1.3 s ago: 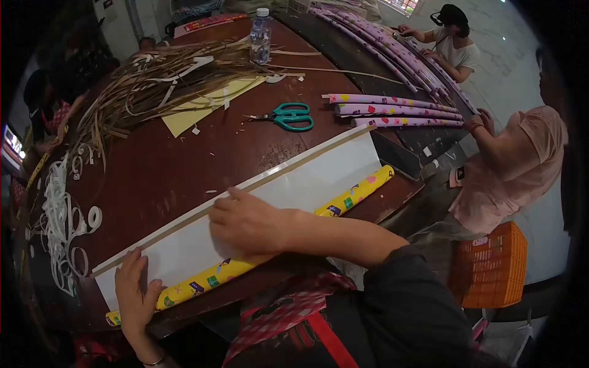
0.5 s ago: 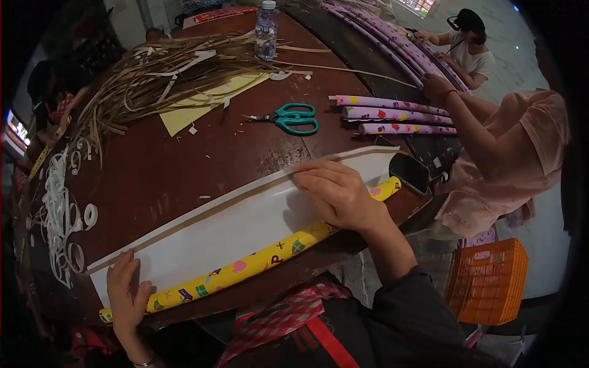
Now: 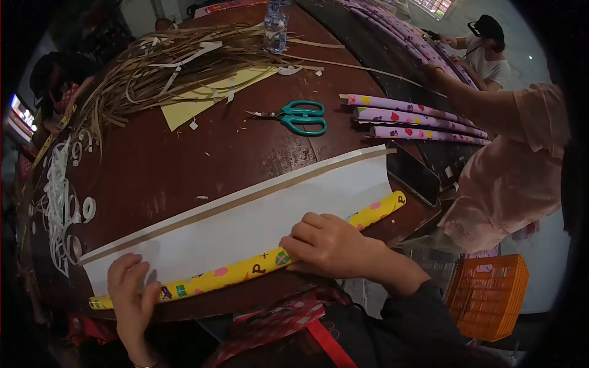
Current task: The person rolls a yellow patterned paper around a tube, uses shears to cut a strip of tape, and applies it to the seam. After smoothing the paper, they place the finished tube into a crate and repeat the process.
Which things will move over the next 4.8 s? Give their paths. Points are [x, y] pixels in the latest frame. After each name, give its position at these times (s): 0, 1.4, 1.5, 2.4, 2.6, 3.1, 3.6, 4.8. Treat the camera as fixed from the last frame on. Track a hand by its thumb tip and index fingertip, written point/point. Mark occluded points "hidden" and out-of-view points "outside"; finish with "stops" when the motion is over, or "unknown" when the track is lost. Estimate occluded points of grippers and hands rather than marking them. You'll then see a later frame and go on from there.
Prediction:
yellow patterned paper roll: [248, 268] [226, 281] [227, 282] [224, 281] [225, 282] [224, 281] [224, 277] [215, 282]
left hand: [150, 279]/[136, 265] [222, 209]/[224, 196] [222, 209]/[223, 197] [230, 224]/[225, 197] [240, 230]/[231, 194] [236, 227]/[235, 188] [228, 218]/[233, 198] [221, 206]/[222, 189]
right hand: [296, 264]/[295, 246] [355, 172]/[360, 174] [354, 171]/[359, 175] [356, 170]/[361, 172] [365, 171]/[367, 173] [390, 187]/[387, 191] [372, 170]/[373, 170] [311, 121]/[301, 101]

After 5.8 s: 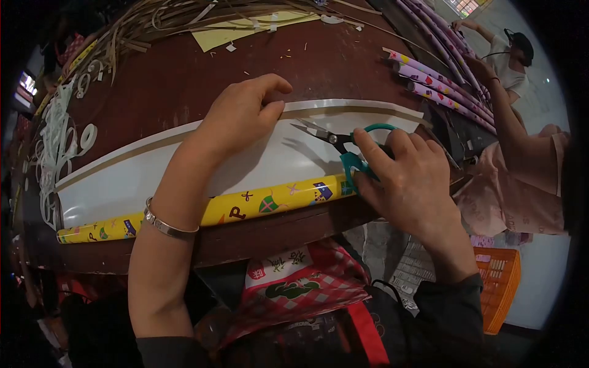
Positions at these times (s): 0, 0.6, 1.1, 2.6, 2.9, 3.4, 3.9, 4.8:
yellow patterned paper roll: [241, 207] [237, 203] [234, 205] [231, 204] [231, 204] [231, 204] [248, 203] [249, 217]
teal-handled shears: [348, 147] [348, 139] [342, 137] [353, 140] [358, 82] [320, 58] [328, 61] [328, 61]
left hand: [278, 105]/[282, 90] [281, 105]/[285, 96] [283, 105]/[286, 96] [274, 78]/[272, 67] [261, 67]/[259, 60] [257, 71]/[253, 63] [278, 119]/[272, 114] [215, 245]/[202, 214]
right hand: [369, 175]/[361, 133] [370, 162]/[362, 127] [373, 163]/[357, 126] [370, 169]/[366, 133] [375, 97]/[372, 68] [336, 76]/[333, 56] [312, 208]/[297, 184] [316, 211]/[303, 191]

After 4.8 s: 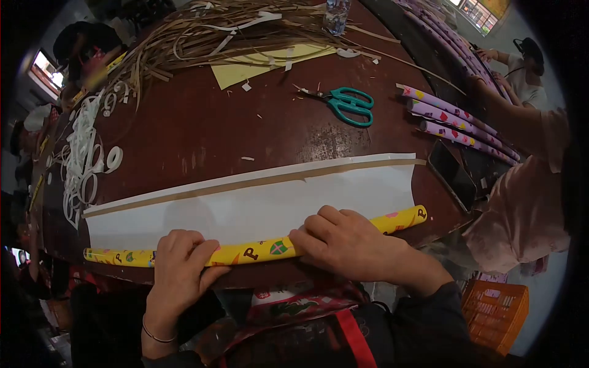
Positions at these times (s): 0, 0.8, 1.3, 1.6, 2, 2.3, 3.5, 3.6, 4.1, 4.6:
yellow patterned paper roll: [253, 252] [196, 250] [192, 253] [194, 250] [281, 220] [281, 217] [209, 212] [213, 218] [233, 239] [237, 240]
left hand: [222, 272]/[212, 246] [209, 257]/[202, 237] [212, 264]/[197, 243] [210, 263]/[195, 238] [201, 254]/[187, 233] [203, 254]/[189, 232] [188, 218]/[181, 202] [190, 227]/[183, 210] [210, 257]/[198, 237] [209, 261]/[199, 239]
right hand: [312, 254]/[301, 236] [320, 246]/[304, 219] [328, 238]/[305, 215] [321, 230]/[302, 207] [308, 230]/[311, 212] [311, 231]/[314, 214] [318, 189]/[312, 174] [321, 199]/[311, 184] [318, 229]/[313, 209] [322, 237]/[314, 215]

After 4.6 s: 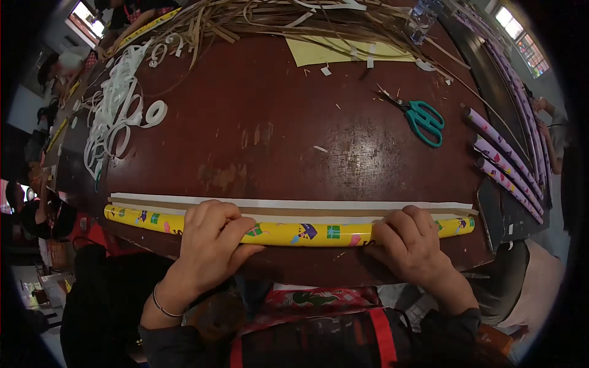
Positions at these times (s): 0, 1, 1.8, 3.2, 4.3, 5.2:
yellow patterned paper roll: [291, 234] [324, 234] [328, 233] [291, 225] [245, 212] [232, 199]
left hand: [252, 249]/[249, 226] [253, 248]/[248, 223] [252, 248]/[247, 221] [241, 238]/[240, 213] [247, 231]/[238, 208] [244, 223]/[232, 198]
right hand: [374, 248]/[378, 226] [382, 246]/[390, 225] [382, 243]/[389, 226] [389, 240]/[391, 212] [394, 232]/[399, 202] [390, 221]/[393, 192]

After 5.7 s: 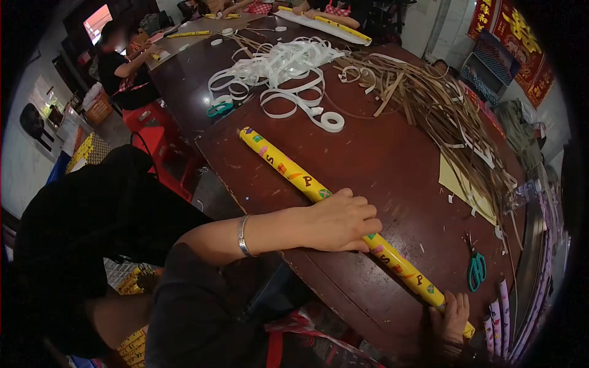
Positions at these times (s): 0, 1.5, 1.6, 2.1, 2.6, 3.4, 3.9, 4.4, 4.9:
yellow patterned paper roll: [357, 230] [403, 220] [405, 221] [406, 233] [416, 242] [427, 270] [431, 290] [439, 293] [442, 292]
left hand: [360, 252]/[372, 232] [386, 199]/[401, 189] [368, 178]/[388, 170] [294, 119]/[316, 100] [348, 160]/[368, 151] [418, 279]/[436, 277] [421, 311]/[450, 310] [413, 272]/[432, 274] [401, 268]/[426, 266]
right hand: [432, 313]/[446, 293] [446, 309]/[463, 292] [447, 310]/[464, 295] [446, 317]/[463, 301] [447, 316]/[464, 301] [441, 315]/[459, 301] [436, 315]/[449, 306] [443, 298]/[459, 279] [441, 303]/[458, 286]

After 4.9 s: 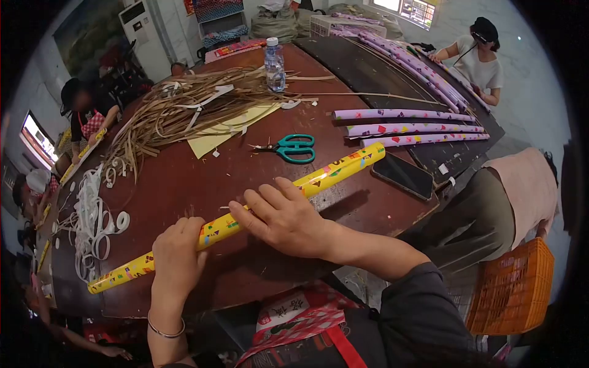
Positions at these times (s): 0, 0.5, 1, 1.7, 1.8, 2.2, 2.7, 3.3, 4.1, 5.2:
yellow patterned paper roll: [244, 217] [229, 226] [232, 217] [235, 221] [233, 224] [232, 238] [234, 241] [230, 239] [237, 238] [233, 245]
left hand: [203, 246]/[200, 229] [201, 247]/[197, 236] [189, 252]/[186, 235] [181, 263]/[177, 243] [179, 262]/[175, 242] [182, 266]/[181, 248] [195, 272]/[184, 255] [195, 264]/[185, 247] [243, 242]/[247, 227] [273, 241]/[276, 226]
right hand: [257, 221]/[237, 202] [260, 233]/[244, 208] [271, 206]/[256, 182] [333, 176]/[330, 146] [341, 177]/[342, 143] [318, 210]/[300, 178] [311, 222]/[291, 208] [302, 213]/[302, 207] [297, 219]/[286, 205] [322, 218]/[306, 200]

